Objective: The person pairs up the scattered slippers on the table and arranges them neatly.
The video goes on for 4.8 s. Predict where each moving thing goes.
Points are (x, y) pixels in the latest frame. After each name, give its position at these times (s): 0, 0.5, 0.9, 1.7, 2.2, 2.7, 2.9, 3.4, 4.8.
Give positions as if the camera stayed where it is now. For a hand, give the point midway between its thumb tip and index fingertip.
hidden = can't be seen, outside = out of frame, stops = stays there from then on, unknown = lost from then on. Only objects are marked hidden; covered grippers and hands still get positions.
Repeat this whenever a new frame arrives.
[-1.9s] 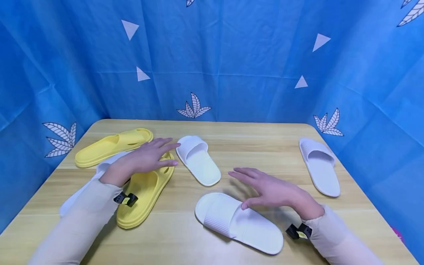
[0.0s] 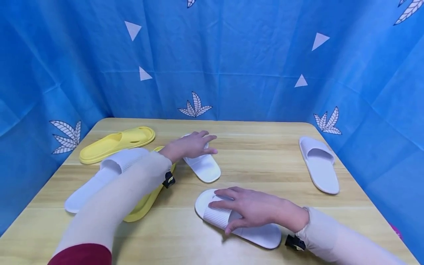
white slipper: (199, 158) (199, 158) (199, 158) (200, 159) (201, 160) (202, 160) (202, 161) (205, 161) (222, 161)
white slipper: (237, 219) (237, 219) (237, 218) (240, 214) (245, 207) (251, 198) (254, 193) (258, 183) (263, 162)
left hand: (215, 144) (211, 146) (208, 147) (210, 145) (213, 148) (215, 150) (216, 150) (219, 151) (235, 150)
right hand: (215, 220) (215, 221) (216, 221) (220, 217) (226, 207) (232, 195) (235, 189) (240, 175) (247, 149)

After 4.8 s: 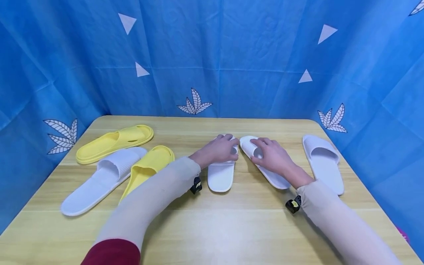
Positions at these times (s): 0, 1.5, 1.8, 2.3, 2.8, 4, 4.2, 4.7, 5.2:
white slipper: (223, 162) (239, 157) (240, 157) (242, 156) (244, 154) stops
white slipper: (264, 162) (269, 156) (271, 156) (271, 156) (271, 154) stops
left hand: (236, 150) (250, 143) (248, 144) (248, 147) stops
right hand: (249, 149) (257, 142) (257, 143) (260, 141) (261, 141) (265, 142) (265, 142) (267, 141) (289, 135)

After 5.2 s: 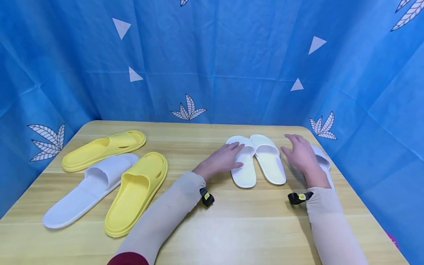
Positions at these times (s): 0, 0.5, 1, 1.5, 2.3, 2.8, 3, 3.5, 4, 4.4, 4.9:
lavender slipper: (322, 164) (322, 164) (313, 168) (314, 168) (316, 171) (317, 173) (318, 174) (318, 176) (319, 179) (319, 181) (319, 184)
right hand: (282, 141) (301, 142) (302, 146) (301, 149) (301, 152) (301, 154) (301, 154) (302, 156) (302, 158) (302, 159) (301, 163)

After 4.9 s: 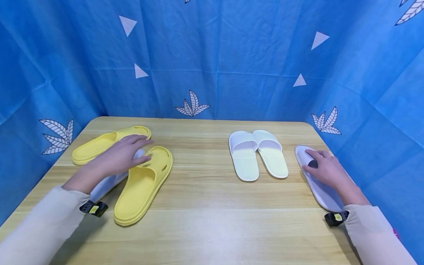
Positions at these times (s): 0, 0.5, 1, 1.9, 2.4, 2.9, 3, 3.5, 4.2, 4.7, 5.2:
lavender slipper: (320, 177) (319, 180) (318, 180) (311, 186) (303, 191) (293, 195) (291, 195) (278, 195) (263, 192) (252, 186) (241, 178)
lavender slipper: (105, 183) (105, 183) (102, 183) (98, 184) (95, 183) (93, 182) (93, 181) (97, 180) (118, 176) (132, 170) (148, 162)
left hand: (148, 150) (132, 156) unknown
right hand: (303, 158) (302, 160) (302, 162) (295, 170) (286, 179) (276, 184) (274, 185) (260, 186) (243, 182) (232, 173) (222, 162)

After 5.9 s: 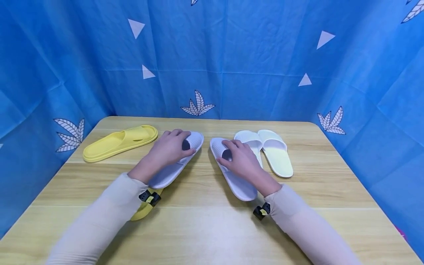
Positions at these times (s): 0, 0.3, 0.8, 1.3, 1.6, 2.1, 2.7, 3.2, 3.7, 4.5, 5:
lavender slipper: (233, 168) (230, 165) (226, 162) (223, 159) (221, 158) (221, 159) (229, 158) stops
lavender slipper: (176, 160) (183, 159) (192, 157) (194, 155) (196, 156) (195, 157) (203, 157) stops
left hand: (190, 141) (195, 140) (198, 137) (199, 135) (200, 137) (200, 140) (205, 142) (207, 143) (207, 141) (185, 141) (166, 141)
right hand: (218, 150) (216, 147) (215, 143) (213, 140) (213, 142) (214, 144) (226, 142) (228, 141) (225, 140) (192, 151) (174, 155)

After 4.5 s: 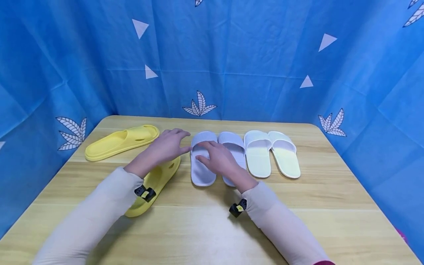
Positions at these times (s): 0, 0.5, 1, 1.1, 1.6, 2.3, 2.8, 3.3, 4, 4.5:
yellow slipper: (152, 180) (152, 180) (152, 180) (152, 180) (149, 177) (150, 177) (154, 176) (162, 167) (169, 156) (172, 153)
yellow slipper: (122, 143) (122, 143) (122, 143) (122, 143) (123, 142) (123, 142) (123, 146) (123, 147) (127, 151) (134, 152)
left hand: (188, 141) (169, 141) (150, 137) (146, 137) (134, 135) (132, 135) (132, 136) (131, 138) (135, 138) (142, 138)
right hand: (194, 151) (176, 155) (160, 162) (156, 163) (146, 168) (150, 165) (154, 162) (159, 154) (167, 143) (171, 140)

